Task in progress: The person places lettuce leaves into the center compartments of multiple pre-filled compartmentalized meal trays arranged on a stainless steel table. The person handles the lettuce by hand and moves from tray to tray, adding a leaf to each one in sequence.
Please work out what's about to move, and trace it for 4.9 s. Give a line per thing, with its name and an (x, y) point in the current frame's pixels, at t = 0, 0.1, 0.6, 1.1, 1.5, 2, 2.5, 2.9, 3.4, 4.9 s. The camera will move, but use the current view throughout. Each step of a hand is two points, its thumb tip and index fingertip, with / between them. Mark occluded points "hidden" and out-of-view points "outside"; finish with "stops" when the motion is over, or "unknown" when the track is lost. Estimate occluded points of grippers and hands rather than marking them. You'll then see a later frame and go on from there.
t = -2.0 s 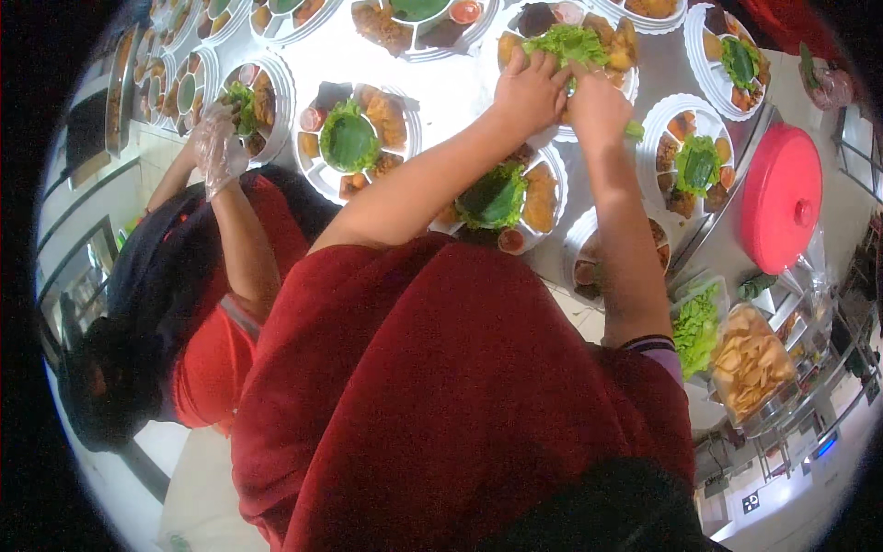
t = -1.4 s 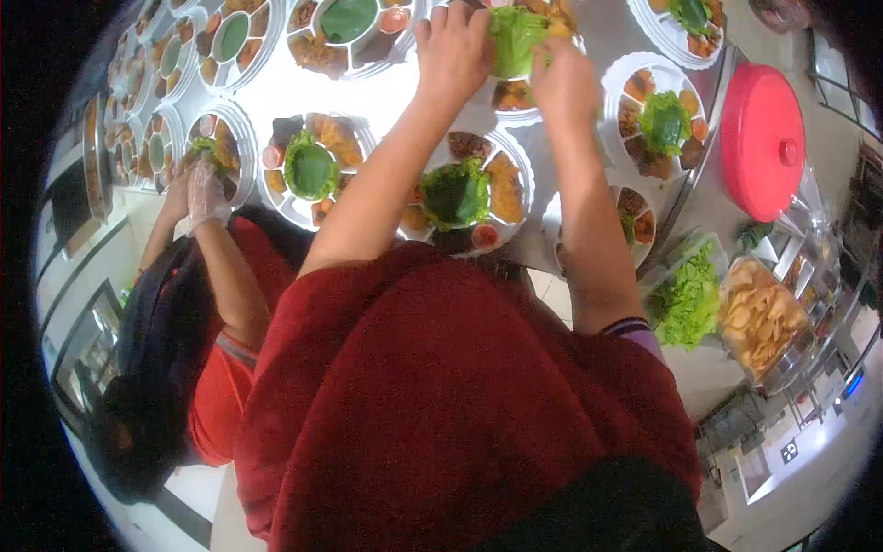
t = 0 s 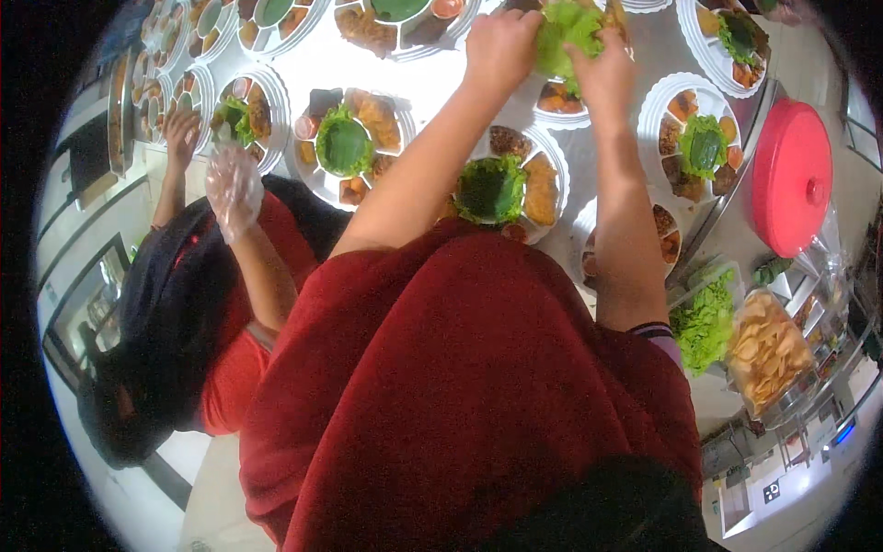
green lettuce leaf: hidden hidden (632, 107) (642, 98) (631, 107) (605, 125) (561, 49) (564, 50) (561, 43) (572, 52)
left hand: (520, 34)/(530, 16) (522, 24)/(534, 2) (548, 73)/(550, 59) (589, 72)/(584, 42) (622, 90)/(610, 79) (583, 94)/(582, 86) (510, 37)/(524, 31) (513, 61)/(521, 54) (523, 47)/(524, 49) (548, 62)/(548, 56)
right hand: (568, 44)/(598, 32) (570, 41)/(600, 27) (577, 65)/(572, 56) (656, 67)/(650, 45) (660, 124)/(662, 99) (628, 151)/(625, 123) (599, 68)/(582, 45) (608, 74)/(589, 55) (579, 52)/(565, 34) (699, 290)/(699, 277)

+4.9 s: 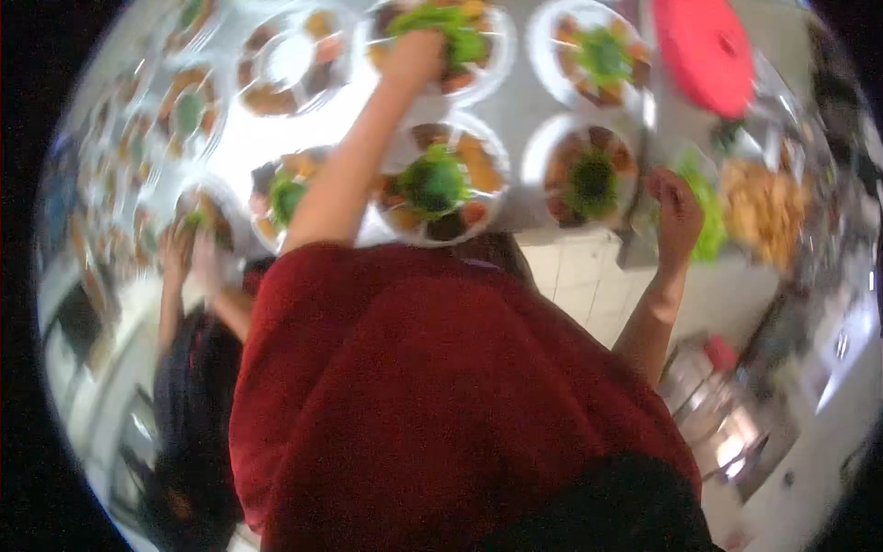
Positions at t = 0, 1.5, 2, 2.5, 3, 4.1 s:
green lettuce leaf: hidden (760, 270) (755, 290) (738, 285) (640, 267) (275, 86)
left hand: (436, 55)/(435, 50) (736, 248)/(727, 230) (742, 278)/(742, 253) (720, 274)/(717, 254) (631, 207)/(611, 169) (273, 49)/(273, 41)
right hand: (664, 182)/(659, 171) (750, 262)/(759, 244) (737, 267)/(738, 252) (728, 275)/(729, 269) (663, 193)/(661, 170) (318, 37)/(318, 36)

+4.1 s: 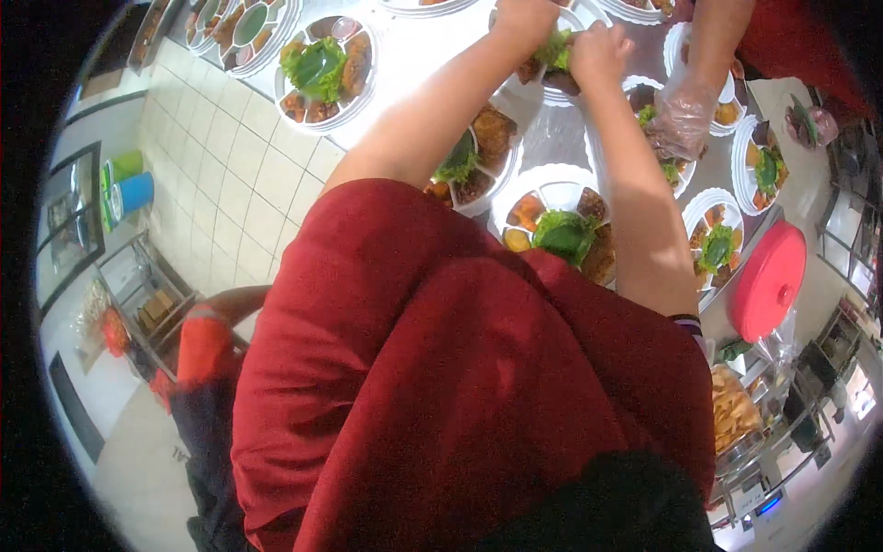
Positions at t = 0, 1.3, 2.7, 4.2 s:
green lettuce leaf: hidden hidden (690, 436) (601, 231)
left hand: (547, 12)/(550, 5) (606, 55)/(624, 55) (650, 240)/(653, 229) (610, 209)/(629, 151)
right hand: (580, 44)/(578, 42) (693, 434)/(696, 433) (698, 394)/(700, 401) (617, 228)/(636, 167)

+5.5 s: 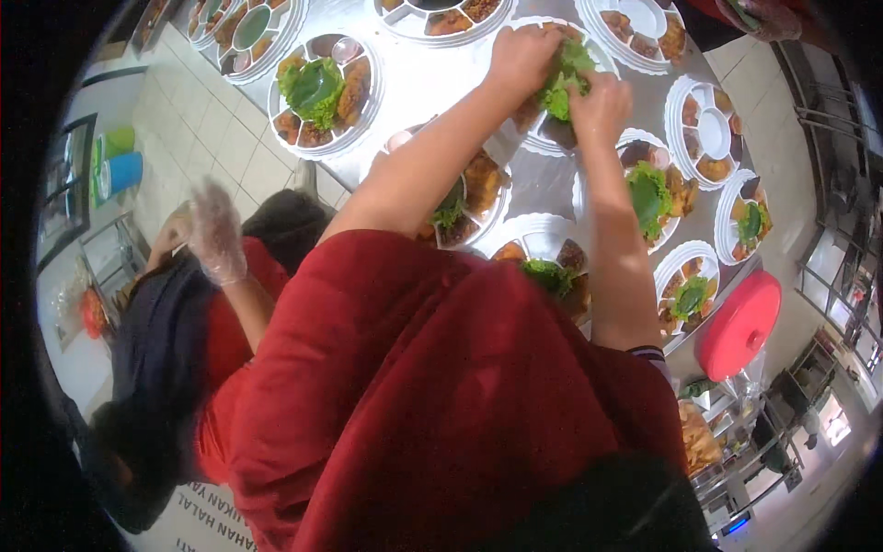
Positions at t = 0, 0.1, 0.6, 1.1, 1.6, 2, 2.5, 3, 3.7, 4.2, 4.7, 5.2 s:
green lettuce leaf: (566, 75) (564, 72) (574, 75) (567, 72) (561, 57) (560, 58) (574, 76) (571, 78) stops
green lettuce leaf: hidden hidden hidden hidden hidden hidden hidden hidden hidden hidden (644, 431) (661, 441)
left hand: (549, 57)/(556, 34) (539, 46)/(542, 34) (545, 90)/(554, 82) (549, 77)/(543, 73) (558, 97)/(556, 98) (560, 107)/(552, 97) (539, 96)/(537, 87) (543, 121)/(546, 97) (558, 37)/(559, 18) (628, 370)/(645, 360) (637, 433)/(651, 424) (667, 439)/(668, 429)
right hand: (575, 85)/(584, 72) (573, 88)/(584, 76) (587, 92)/(585, 83) (584, 80)/(581, 70) (565, 81)/(564, 76) (571, 81)/(570, 84) (628, 158)/(620, 135) (632, 309)/(627, 296) (631, 472)/(637, 467) (620, 405)/(624, 406) (643, 436)/(644, 436) (664, 447)/(664, 444)

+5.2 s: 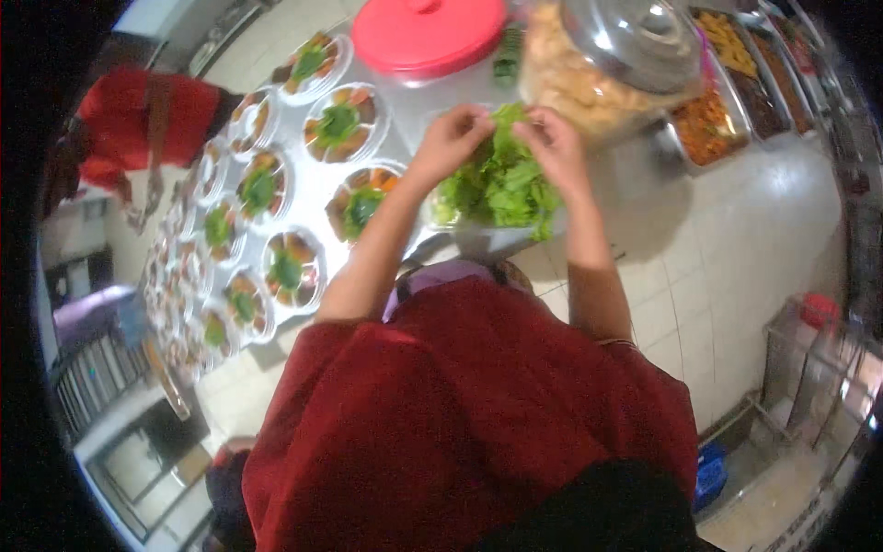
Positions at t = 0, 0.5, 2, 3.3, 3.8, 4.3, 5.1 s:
green lettuce leaf: (506, 131) (508, 125) (472, 169) (246, 144) (252, 117) stops
left hand: (489, 124)/(486, 121) (511, 135)/(509, 117) (385, 238)/(414, 219) (228, 144)/(226, 137) (237, 126)/(233, 122) (235, 134)/(232, 127) (260, 129)/(258, 124)
right hand: (516, 125)/(521, 124) (517, 116)/(511, 116) (482, 193)/(478, 167) (235, 141)/(232, 126) (254, 106)/(251, 104) (254, 106)/(255, 105) (259, 114)/(257, 113)

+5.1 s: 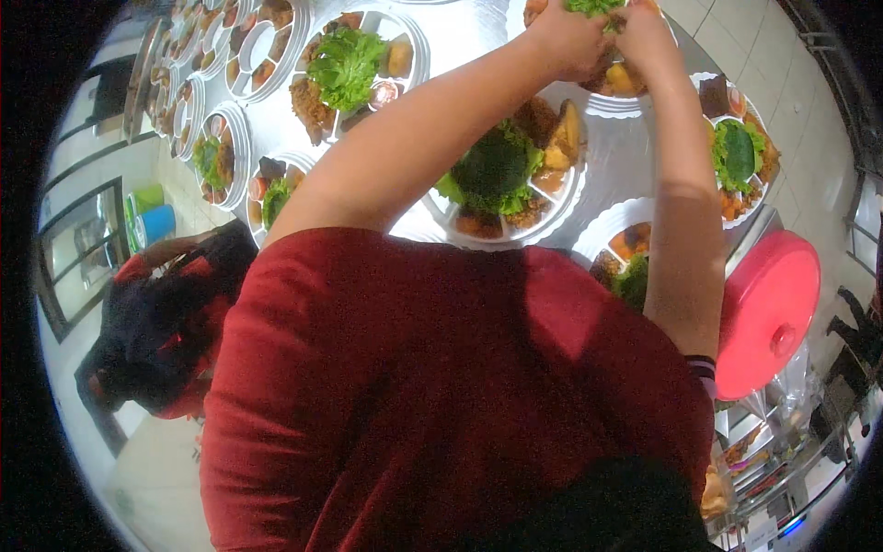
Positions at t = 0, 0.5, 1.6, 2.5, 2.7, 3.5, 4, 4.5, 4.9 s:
green lettuce leaf: (593, 7) (624, 32) hidden (621, 61) stops
green lettuce leaf: hidden hidden hidden hidden (622, 428) (623, 482) (609, 502) (610, 488) (607, 488)
left hand: (600, 54)/(603, 33) (600, 45)/(608, 24) outside (277, 374)/(277, 342) (355, 414)/(361, 387) (504, 486)/(516, 467) (597, 512)/(618, 498) (600, 494)/(615, 483) (599, 502)/(620, 467)
right hand: (621, 25)/(618, 13) (668, 41)/(662, 24) (750, 403)/(761, 376) (608, 464)/(614, 463) (627, 445)/(633, 441) (642, 499)/(645, 490) (626, 508)/(642, 496) (620, 511)/(623, 502) (603, 521)/(605, 514)

